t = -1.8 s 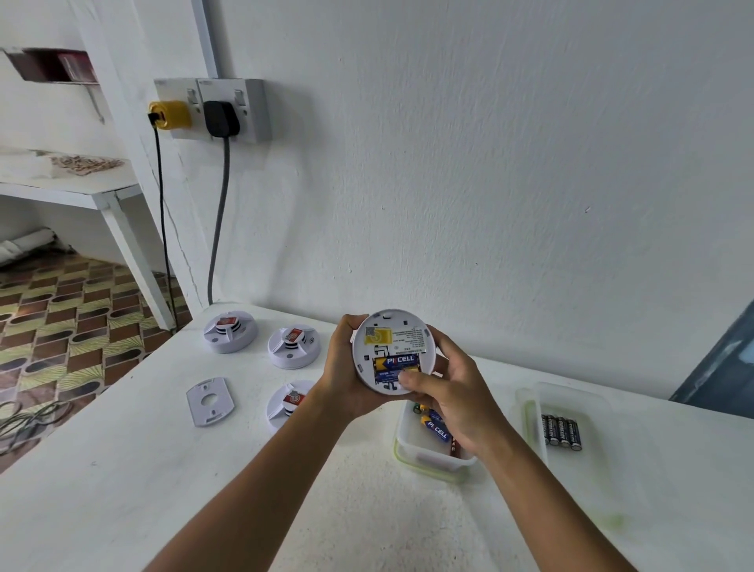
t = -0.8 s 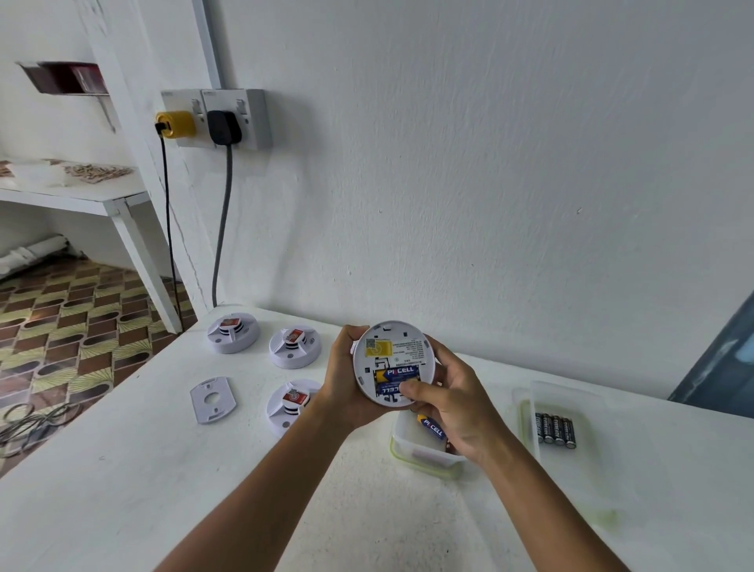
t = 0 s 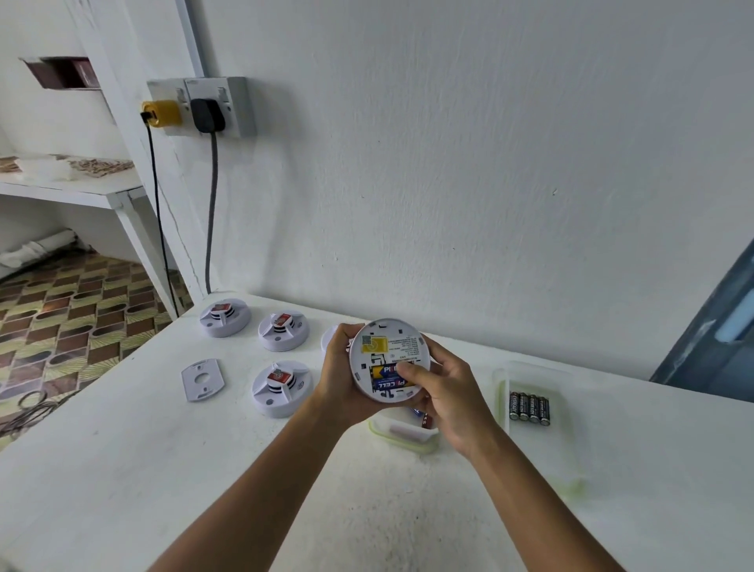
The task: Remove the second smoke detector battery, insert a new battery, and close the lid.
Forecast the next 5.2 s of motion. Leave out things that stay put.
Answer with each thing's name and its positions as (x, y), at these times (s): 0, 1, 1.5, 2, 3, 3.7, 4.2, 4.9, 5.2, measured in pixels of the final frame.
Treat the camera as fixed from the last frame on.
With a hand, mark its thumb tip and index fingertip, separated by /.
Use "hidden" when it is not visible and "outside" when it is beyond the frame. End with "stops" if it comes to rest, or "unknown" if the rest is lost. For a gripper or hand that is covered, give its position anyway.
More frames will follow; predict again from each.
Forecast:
round white smoke detector: (389, 360) (97, 382) (121, 383) (121, 383) (111, 382) (141, 380) (171, 386) stops
white plastic detector lid: (203, 379) (187, 370) (128, 372) (122, 375) (115, 378) hidden hidden hidden hidden
left hand: (367, 333)/(409, 340) (71, 362)/(134, 360) (97, 367)/(142, 360) (98, 365)/(140, 361) (88, 362)/(140, 359) (124, 334)/(158, 339) (144, 395)/(154, 377) stops
right hand: (397, 365)/(396, 339) (186, 387)/(203, 370) (125, 390)/(142, 357) (116, 388)/(132, 353) (95, 388)/(136, 368) (165, 333)/(142, 359) (162, 407)/(187, 356) (155, 418)/(188, 363) (156, 417)/(188, 362)

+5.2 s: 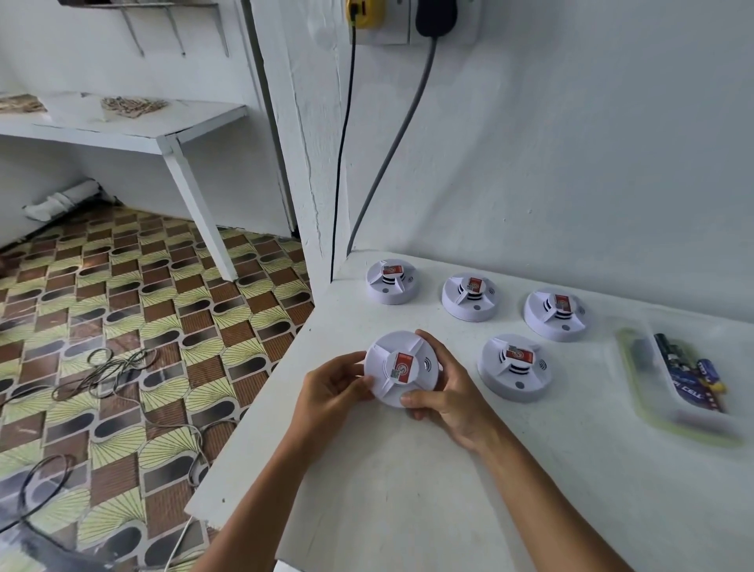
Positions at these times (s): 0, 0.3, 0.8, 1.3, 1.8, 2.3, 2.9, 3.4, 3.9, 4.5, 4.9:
right hand: (400, 404)/(406, 337) (416, 358)/(405, 335) (396, 393)/(420, 334) (394, 396)/(418, 329) (393, 397)/(416, 330) (393, 396)/(415, 332) (383, 410)/(414, 333) stops

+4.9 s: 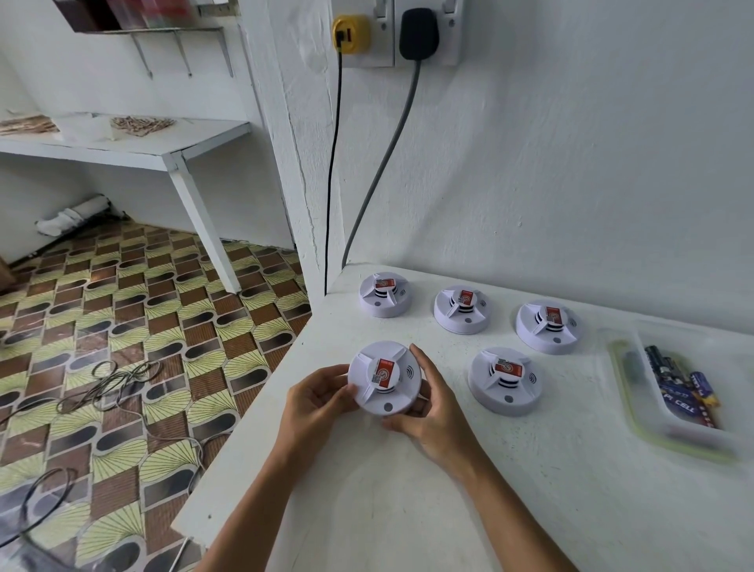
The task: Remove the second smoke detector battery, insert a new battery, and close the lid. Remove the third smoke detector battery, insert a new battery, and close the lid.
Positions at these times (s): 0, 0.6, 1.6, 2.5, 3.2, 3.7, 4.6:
round white smoke detector: (384, 377) (383, 376) (384, 376) (415, 344) (407, 356) stops
round white smoke detector: (384, 294) (384, 294) (384, 294) (384, 294) (384, 294) (384, 294) (403, 273)
left hand: (354, 388)/(356, 371) (355, 385)/(355, 371) (354, 386)/(356, 371) (437, 376)/(407, 320) (425, 379)/(391, 328) (418, 341)/(389, 303) (391, 247)/(431, 259)
right hand: (374, 424)/(401, 348) (375, 423)/(403, 349) (376, 423)/(403, 349) (447, 375)/(440, 318) (472, 397)/(487, 346) (470, 384)/(477, 334) (398, 289)/(422, 254)

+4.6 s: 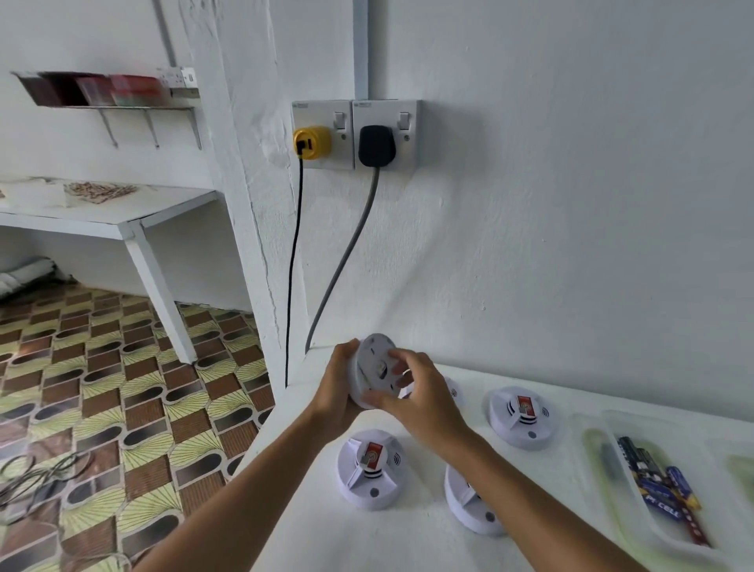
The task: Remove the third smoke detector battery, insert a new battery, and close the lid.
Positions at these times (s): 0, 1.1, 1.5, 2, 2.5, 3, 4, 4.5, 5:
round white smoke detector: (369, 373) (305, 393) (275, 399) (521, 383) outside outside outside outside outside
white plastic detector lid: (378, 368) (377, 380) (347, 401) (355, 404) stops
blue and yellow AA battery: hidden (325, 404) (295, 409) (526, 394) outside outside outside stops
blue and yellow AA battery: hidden (316, 398) (288, 401) (537, 388) outside outside outside outside outside
left hand: (355, 344)/(398, 356) (289, 364)/(321, 372) (256, 375)/(293, 378) (494, 355)/(524, 361) outside outside outside outside outside
right hand: (364, 393)/(388, 349) (386, 372)/(383, 361) (356, 389)/(356, 374) (563, 413)/(556, 403) outside outside outside outside outside

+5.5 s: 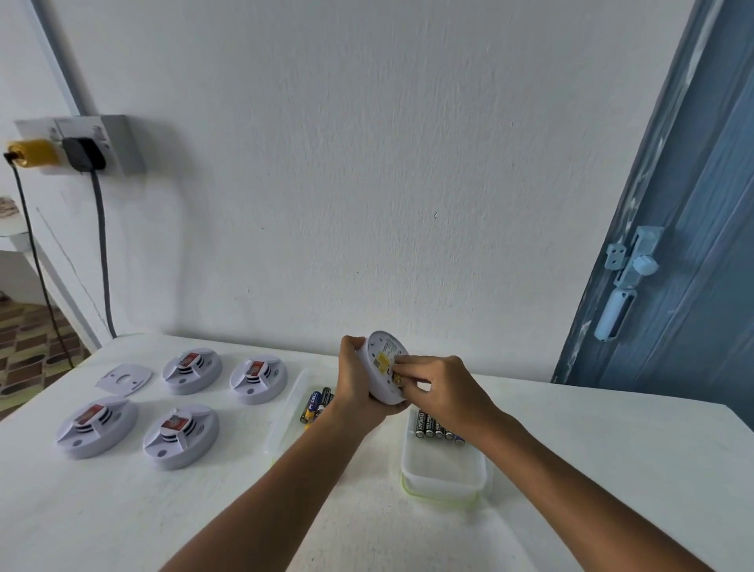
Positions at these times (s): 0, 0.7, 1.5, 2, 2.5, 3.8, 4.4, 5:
round white smoke detector: (384, 367) (381, 369) (349, 371) (329, 372) (272, 363) (251, 363) (253, 369) (245, 366)
blue and yellow AA battery: (397, 374) (398, 368) (415, 447) stops
blue and yellow AA battery: hidden hidden hidden hidden (304, 420) (267, 373) stops
blue and yellow AA battery: hidden hidden hidden hidden hidden hidden (311, 407) (253, 367)
right hand: (406, 378)/(394, 374) (405, 358)/(397, 356) (429, 416)/(426, 424) (420, 405)/(413, 403) (318, 422)/(318, 422) (267, 370)/(281, 348) (315, 406)/(308, 388) (248, 378)/(253, 361)

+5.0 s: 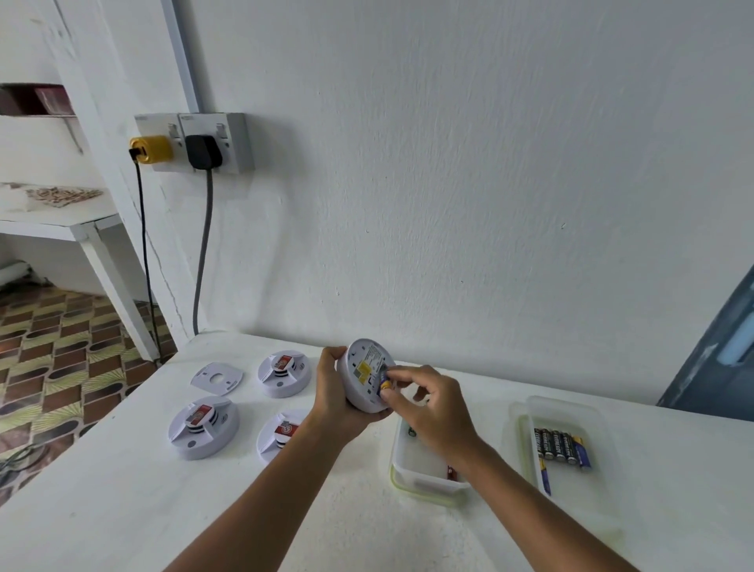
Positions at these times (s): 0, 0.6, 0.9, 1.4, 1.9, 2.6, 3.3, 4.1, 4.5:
round white smoke detector: (368, 375) (375, 372) (381, 376) (380, 368) (373, 367) (366, 375) (216, 379) (111, 406) (111, 405)
white plastic detector lid: (218, 379) (218, 379) (218, 379) (218, 379) (218, 379) (218, 379) (212, 377) (205, 376) (137, 376)
blue and yellow AA battery: (393, 386) (394, 382) (399, 387) (388, 393) (380, 390) (374, 398) (234, 391) (132, 404) (131, 405)
blue and yellow AA battery: (385, 379) (386, 375) (391, 380) (383, 379) (377, 376) (371, 384) (225, 383) (124, 403) (122, 403)
left hand: (351, 350)/(387, 356) (356, 349)/(395, 357) (360, 348)/(400, 362) (368, 334)/(403, 356) (362, 331)/(401, 352) (356, 340)/(395, 361) (199, 354)/(242, 358) (76, 392)/(129, 387) (79, 395)/(127, 383)
right hand: (382, 390)/(382, 372) (369, 396)/(399, 357) (367, 403)/(377, 361) (383, 374)/(379, 354) (383, 387)/(371, 355) (378, 393)/(367, 366) (274, 360)/(271, 357) (206, 390)/(208, 373) (137, 394)/(138, 357)

